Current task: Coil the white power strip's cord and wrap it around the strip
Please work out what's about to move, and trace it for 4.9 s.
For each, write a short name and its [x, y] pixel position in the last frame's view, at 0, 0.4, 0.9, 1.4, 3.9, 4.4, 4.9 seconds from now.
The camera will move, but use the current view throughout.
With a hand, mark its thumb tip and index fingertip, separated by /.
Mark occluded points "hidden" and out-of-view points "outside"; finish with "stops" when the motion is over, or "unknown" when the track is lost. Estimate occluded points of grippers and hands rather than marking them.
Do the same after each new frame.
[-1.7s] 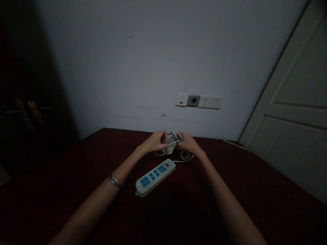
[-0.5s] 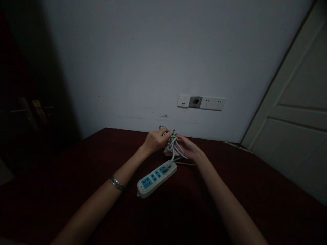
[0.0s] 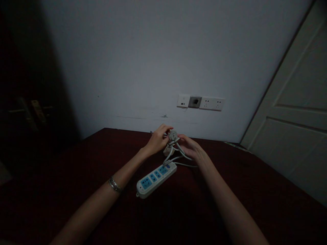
left hand: [169, 136]/[173, 131] [170, 135]/[173, 137] [175, 135]/[173, 133] [168, 127]/[169, 128] unknown
right hand: [175, 137]/[173, 136] [176, 135]/[177, 133] [175, 131]/[173, 133] [176, 136]/[173, 128] [163, 135]/[168, 136] [180, 124]/[177, 125] [178, 131]/[175, 126]

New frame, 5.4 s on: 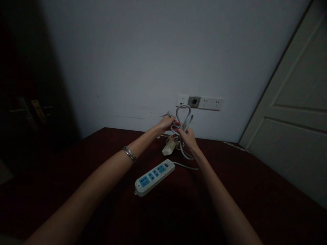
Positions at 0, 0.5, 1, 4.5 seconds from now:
right hand: [174, 129]/[174, 124] [169, 135]/[169, 132] [168, 133]/[172, 122] [155, 150]/[159, 148]

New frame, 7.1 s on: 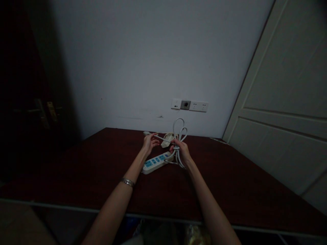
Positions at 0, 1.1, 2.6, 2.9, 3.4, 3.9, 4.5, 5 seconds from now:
white power strip with blue sockets and cord: [157, 162] [156, 163] [161, 161] [162, 161] [178, 168] [176, 164] [145, 123] [162, 148]
left hand: [155, 134]/[156, 134] [162, 138]/[163, 138] [166, 150]/[163, 153] [163, 171]/[157, 163] [168, 172]/[173, 162] [164, 174]/[167, 156] [149, 130]/[141, 128] [160, 154]/[160, 145]
right hand: [175, 140]/[172, 142] [167, 158]/[164, 154] [181, 148]/[180, 147] [179, 146]/[180, 146] [154, 110]/[157, 117] [185, 115]/[188, 119] [173, 151]/[177, 154] [163, 125]/[171, 133]

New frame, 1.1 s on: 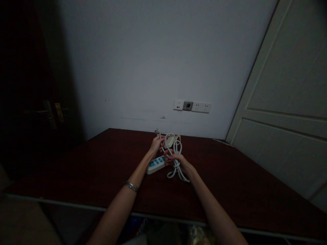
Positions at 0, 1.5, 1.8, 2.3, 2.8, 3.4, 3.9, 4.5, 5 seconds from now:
white power strip with blue sockets and cord: [158, 163] [164, 162] [165, 161] [181, 168] [179, 164] [149, 124] [165, 148] [177, 154] [158, 123]
left hand: [165, 138]/[166, 138] [169, 151]/[166, 153] [166, 172]/[159, 163] [171, 172]/[175, 162] [167, 174]/[170, 156] [151, 131]/[144, 129] [163, 154]/[162, 146] [166, 168]/[166, 150] [160, 133]/[152, 131]
right hand: [170, 159]/[167, 155] [183, 149]/[183, 148] [181, 147]/[183, 146] [158, 111]/[160, 118] [187, 116]/[190, 120] [176, 151]/[180, 154] [167, 126]/[174, 133] [188, 125]/[189, 129] [180, 145]/[184, 157]

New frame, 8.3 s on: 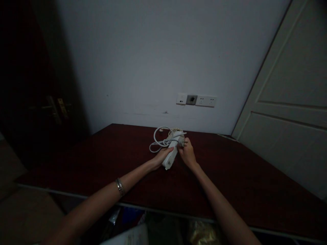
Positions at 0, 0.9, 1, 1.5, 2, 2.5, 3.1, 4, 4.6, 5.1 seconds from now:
white power strip with blue sockets and cord: [173, 150] [176, 154] [176, 155] [175, 155] [174, 157] [174, 158] [173, 158] [171, 159] [172, 155] [172, 159]
left hand: [174, 148]/[176, 152] [178, 146]/[178, 139] [179, 150]/[175, 140] [177, 152]/[180, 140] [176, 153]/[179, 144] [176, 152]/[177, 146] [174, 150]/[174, 147] [170, 146]/[169, 147] [168, 143]/[168, 145] [169, 146]/[168, 147]

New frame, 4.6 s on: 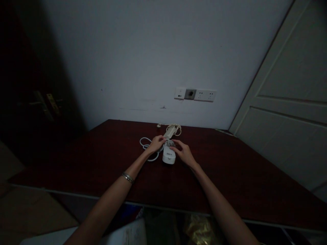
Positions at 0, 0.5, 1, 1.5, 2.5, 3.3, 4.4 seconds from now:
white power strip with blue sockets and cord: [169, 152] [170, 156] [169, 158] [168, 159] [172, 162] [170, 162] [159, 131]
left hand: [166, 140]/[166, 141] [167, 142]/[166, 144] [165, 147]/[166, 145] [165, 149]/[167, 145] [169, 152]/[170, 148] [169, 148]/[162, 145] [159, 139]/[154, 126]
right hand: [171, 147]/[171, 141] [171, 148]/[167, 142] [173, 147]/[169, 143] [172, 148]/[172, 146] [175, 149]/[175, 148] [172, 149]/[171, 145] [158, 154]/[156, 152]

